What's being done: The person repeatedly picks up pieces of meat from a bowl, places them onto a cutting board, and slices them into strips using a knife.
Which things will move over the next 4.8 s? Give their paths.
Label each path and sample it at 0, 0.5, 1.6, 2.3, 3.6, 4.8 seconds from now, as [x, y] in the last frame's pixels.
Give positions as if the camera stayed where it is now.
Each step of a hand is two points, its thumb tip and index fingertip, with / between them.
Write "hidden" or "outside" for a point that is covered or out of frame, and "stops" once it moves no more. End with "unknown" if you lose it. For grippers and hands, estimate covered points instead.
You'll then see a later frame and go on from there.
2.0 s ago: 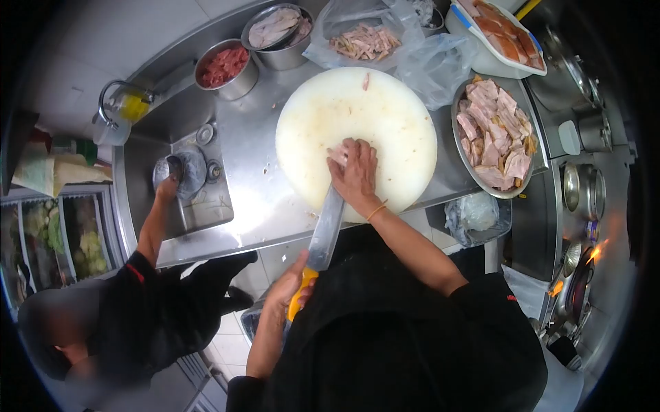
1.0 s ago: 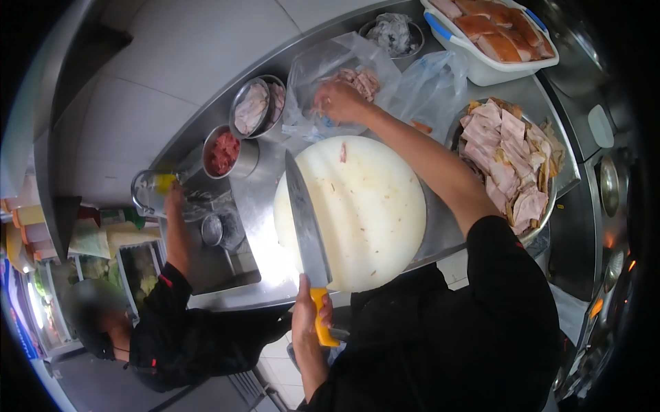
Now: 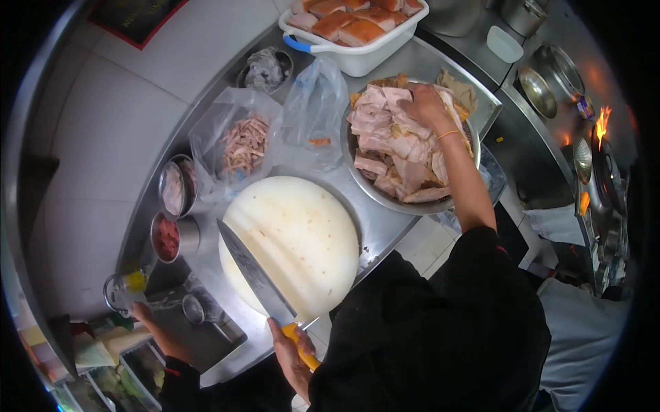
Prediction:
yellow-handled knife: [268, 293] [261, 308] [261, 316] [267, 318] [301, 330] [313, 332]
pale pink meat slice: [441, 165] [441, 165] [447, 166] [302, 252] [294, 291] [290, 287]
left hand: [267, 320]/[299, 329] [261, 333]/[292, 341] [260, 341]/[290, 351] [264, 343]/[293, 357] [302, 368]/[313, 379] [315, 372]/[326, 383]
right hand: [403, 103]/[407, 91] [415, 126]/[409, 107] [458, 161]/[460, 147] [312, 245]/[309, 241] [298, 285]/[291, 282] [303, 281]/[299, 279]

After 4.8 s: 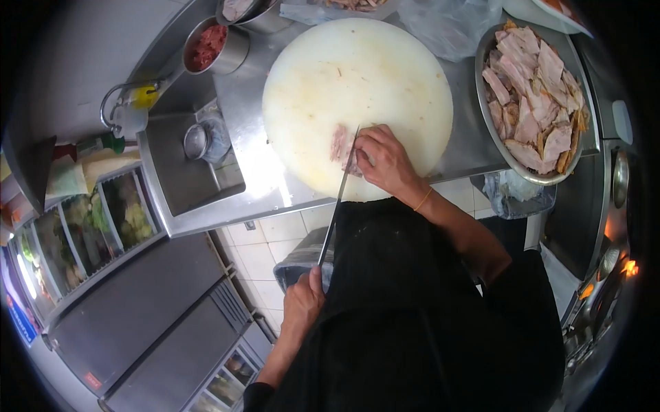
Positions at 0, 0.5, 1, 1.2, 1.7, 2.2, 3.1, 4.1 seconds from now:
yellow-handled knife: [334, 216] [339, 213] [342, 208] [341, 216] [300, 208] [300, 197] [312, 157] [328, 136]
pale pink meat slice: [345, 148] [350, 149] [350, 150] [351, 148] [338, 144] [323, 137] [341, 40] hidden
left hand: [314, 266]/[315, 284] [317, 265]/[317, 281] [316, 259]/[317, 278] [323, 265]/[321, 283] [282, 236]/[297, 270] [282, 240]/[278, 258] [285, 176]/[298, 214] [301, 159]/[320, 194]
right hand: [363, 151]/[360, 146] [369, 156]/[366, 150] [370, 162]/[370, 154] [370, 162]/[368, 153] [357, 144]/[349, 128] [357, 125]/[346, 117] [343, 49]/[336, 26] [554, 151]/[567, 140]

